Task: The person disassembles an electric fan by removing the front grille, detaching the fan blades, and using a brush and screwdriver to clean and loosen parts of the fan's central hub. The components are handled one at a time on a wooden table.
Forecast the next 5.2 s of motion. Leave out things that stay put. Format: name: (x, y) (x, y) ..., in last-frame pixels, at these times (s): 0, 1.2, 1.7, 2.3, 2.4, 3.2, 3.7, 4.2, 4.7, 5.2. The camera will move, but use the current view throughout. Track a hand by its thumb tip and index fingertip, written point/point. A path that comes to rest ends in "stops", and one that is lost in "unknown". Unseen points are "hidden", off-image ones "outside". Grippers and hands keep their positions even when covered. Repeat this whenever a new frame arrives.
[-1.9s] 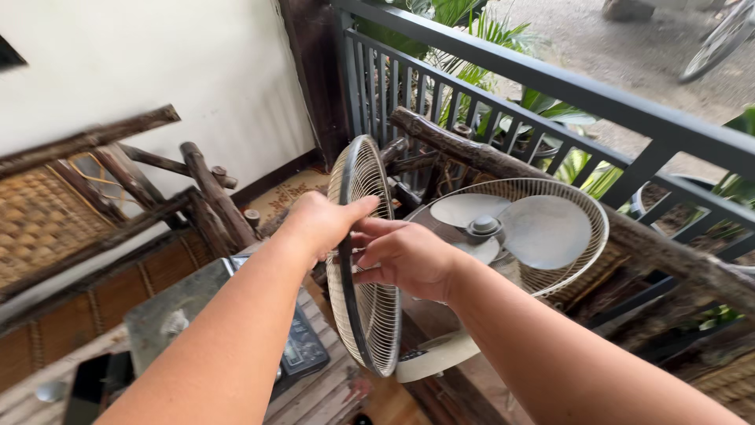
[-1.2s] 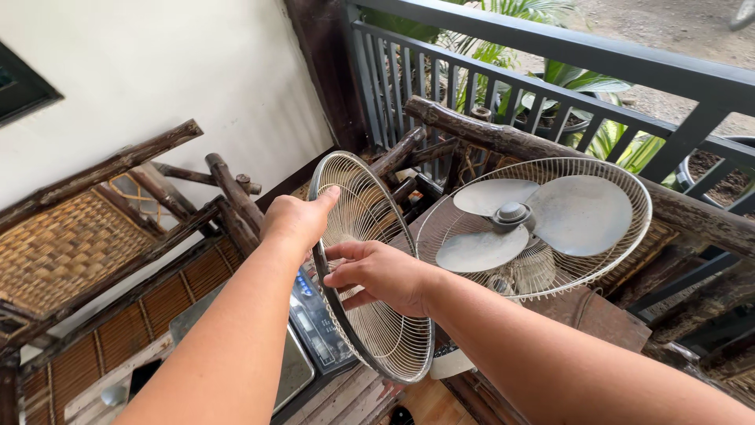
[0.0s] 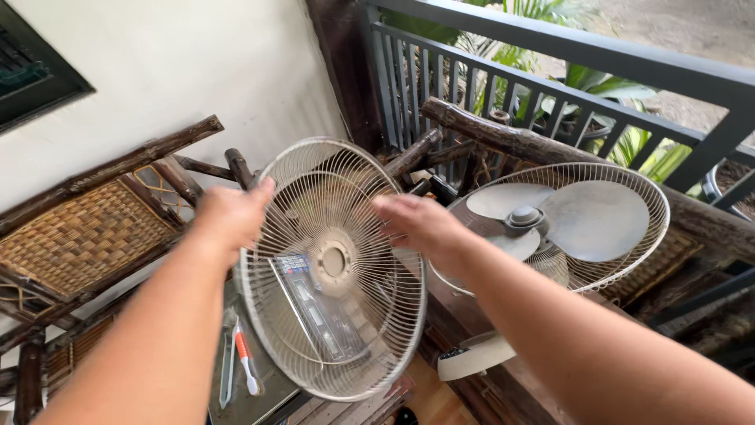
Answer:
round wire fan grille: (334, 264) (380, 327) (374, 326) (377, 326) (390, 326) (402, 327) (400, 302) (386, 329) (381, 330) (361, 304)
black plastic rim ring: (334, 269) (383, 329) (382, 327) (382, 328) (396, 328) (406, 332) (405, 305) (396, 331) (388, 334) (365, 310)
left hand: (274, 182)/(261, 218) (353, 181)/(334, 200) (353, 161)/(335, 185) (342, 175)/(328, 205) (324, 188)/(314, 215) (367, 208)/(350, 224) (352, 151)/(342, 182) (349, 168)/(336, 203) (332, 165)/(324, 220) (286, 188)/(275, 229)
right hand: (378, 200)/(376, 202) (384, 172)/(399, 195) (377, 163)/(392, 175) (396, 163)/(407, 188) (397, 164)/(412, 191) (372, 200)/(407, 209) (419, 132)/(448, 167) (409, 163)/(435, 201) (388, 165)/(416, 202) (464, 195)/(454, 219)

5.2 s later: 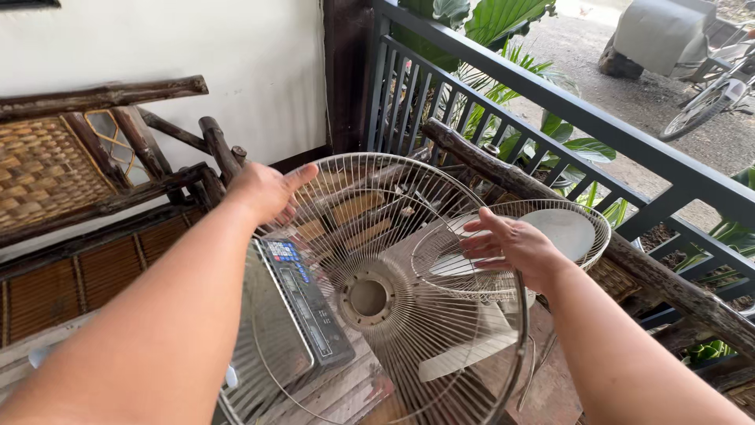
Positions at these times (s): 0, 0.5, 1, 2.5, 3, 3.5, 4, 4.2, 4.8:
round wire fan grille: (368, 296) (372, 297) (369, 250) (581, 358) (736, 325) (743, 340) outside outside outside
black plastic rim ring: (372, 302) (380, 301) (378, 264) (537, 354) (638, 281) (634, 286) (590, 396) (583, 403) (645, 406)
left hand: (318, 168)/(288, 208) (301, 179)/(277, 220) (251, 202)/(255, 236) (447, 275)/(443, 303) (551, 281)/(559, 310) (612, 357)/(609, 347) (671, 394)/(649, 339) (735, 401)/(711, 349) outside
right hand: (483, 207)/(463, 230) (514, 177)/(469, 218) (512, 195)/(477, 218) outside outside outside outside outside outside

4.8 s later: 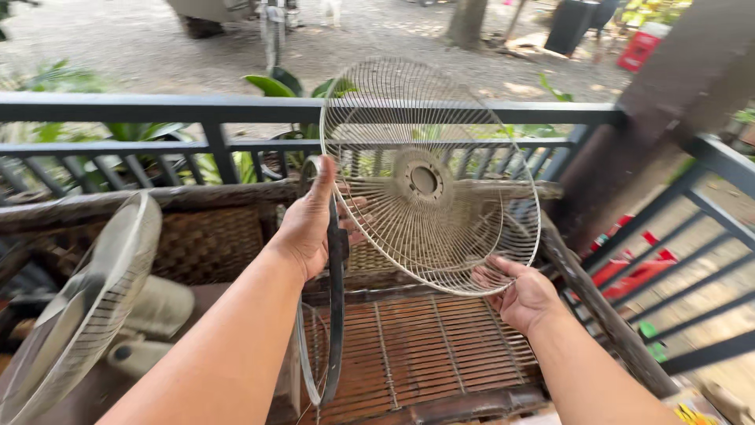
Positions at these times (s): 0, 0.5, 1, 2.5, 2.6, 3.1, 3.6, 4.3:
round wire fan grille: (425, 179) (468, 216) (435, 206) (367, 187) (362, 190) (330, 252) (324, 306) (308, 313)
black plastic rim ring: (323, 281) (360, 320) (339, 328) (451, 370) stops
left hand: (328, 166)/(348, 186) (356, 268)/(356, 273) (346, 237)/(342, 254) (331, 254)/(312, 241) (331, 260)/(311, 245) (293, 308)/(295, 308) (261, 329)/(257, 341) (236, 366)/(235, 368)
right hand: (499, 259)/(489, 258) (524, 292)/(513, 296) (497, 277)/(486, 283) (453, 215)/(444, 219) (449, 218)/(439, 222) (421, 252)/(415, 260) (413, 304)/(411, 314) (401, 329)/(400, 332)

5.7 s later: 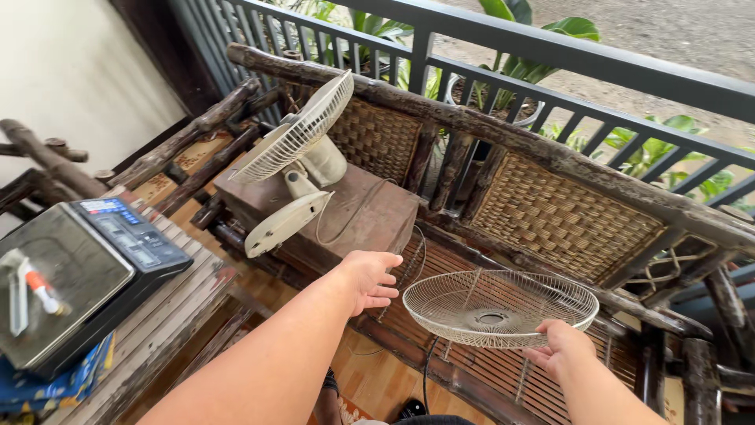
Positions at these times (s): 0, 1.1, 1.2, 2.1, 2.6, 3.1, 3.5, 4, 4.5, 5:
round wire fan grille: (495, 313) (218, 265) (173, 267) outside outside (65, 263) (75, 268) (48, 271) stops
toothbrush and wire brush bunch: (31, 292) (31, 292) (31, 292) (31, 292) (71, 226) (107, 175) outside (24, 176) (261, 125) (315, 102)
electric fan with gray blades: (300, 151) (300, 151) (300, 151) (300, 151) (300, 151) (300, 151) (300, 151) (300, 151) (300, 151) (287, 141)
left hand: (398, 259)/(392, 262) (10, 335)/(52, 350) outside outside outside outside outside (26, 205)/(24, 209) (253, 148)/(246, 139) (287, 150)/(292, 143)
right hand: (541, 327)/(546, 328) (275, 204)/(265, 213) (230, 181)/(214, 204) (85, 261)/(92, 253) (137, 244)/(140, 239) (171, 178)/(175, 169) (101, 196)/(102, 187) (139, 172)/(138, 161) (308, 134)/(300, 129) (337, 121)/(338, 117)

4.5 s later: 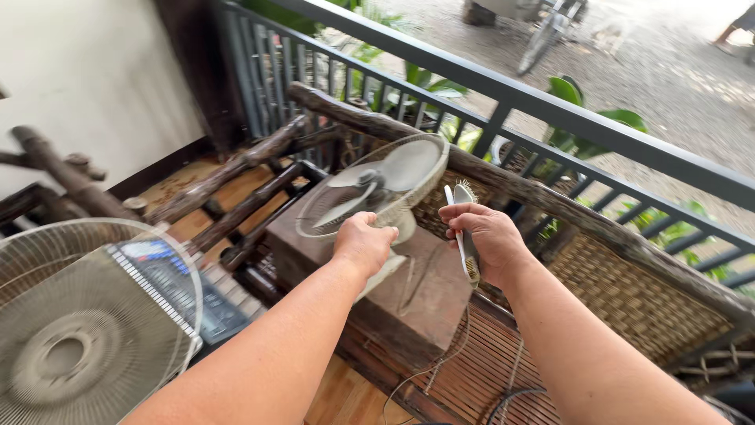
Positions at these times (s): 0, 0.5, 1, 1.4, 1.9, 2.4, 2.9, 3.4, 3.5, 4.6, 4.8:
toothbrush and wire brush bunch: (464, 233) (494, 194) (429, 143) (429, 161) (423, 153) (413, 170) (411, 173) (410, 172) (410, 171) (416, 182) (415, 180)
electric fan with gray blades: (375, 198) (369, 202) (384, 202) (395, 212) (391, 211) (393, 204) (398, 196) (396, 190) stops
gray fan hub cap: (368, 177) (368, 177) (368, 177) (379, 182) (391, 188) (394, 185) stops
left hand: (395, 230)/(372, 213) (398, 222)/(399, 214) (432, 216)/(437, 217) (413, 188)/(411, 196) (390, 196)/(395, 187) (393, 193)/(397, 184) (399, 183)/(386, 182) (401, 180)/(383, 189) (401, 180)/(383, 190) (408, 178)/(384, 196) (406, 173)/(389, 192)
right hand: (454, 222)/(442, 214) (469, 205)/(465, 199) (428, 172)/(421, 171) (427, 189)/(418, 190) (422, 189)/(411, 185) (395, 199)/(406, 213) (395, 202)/(404, 216) (395, 202)/(403, 214) (395, 202)/(402, 214) (399, 211)/(407, 224) (397, 210)/(406, 223)

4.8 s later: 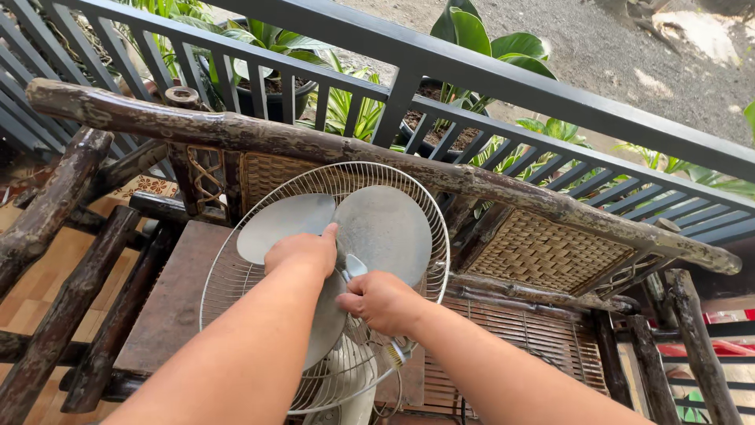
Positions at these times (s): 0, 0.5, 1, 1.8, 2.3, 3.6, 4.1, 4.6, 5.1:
left hand: (330, 224)/(309, 249) (333, 227)/(315, 251) (335, 246)/(318, 224) (330, 250)/(329, 225) (323, 237)/(331, 227) (340, 236)/(350, 220) (334, 256)/(323, 232) (346, 223)/(343, 227) (336, 247)/(328, 217)

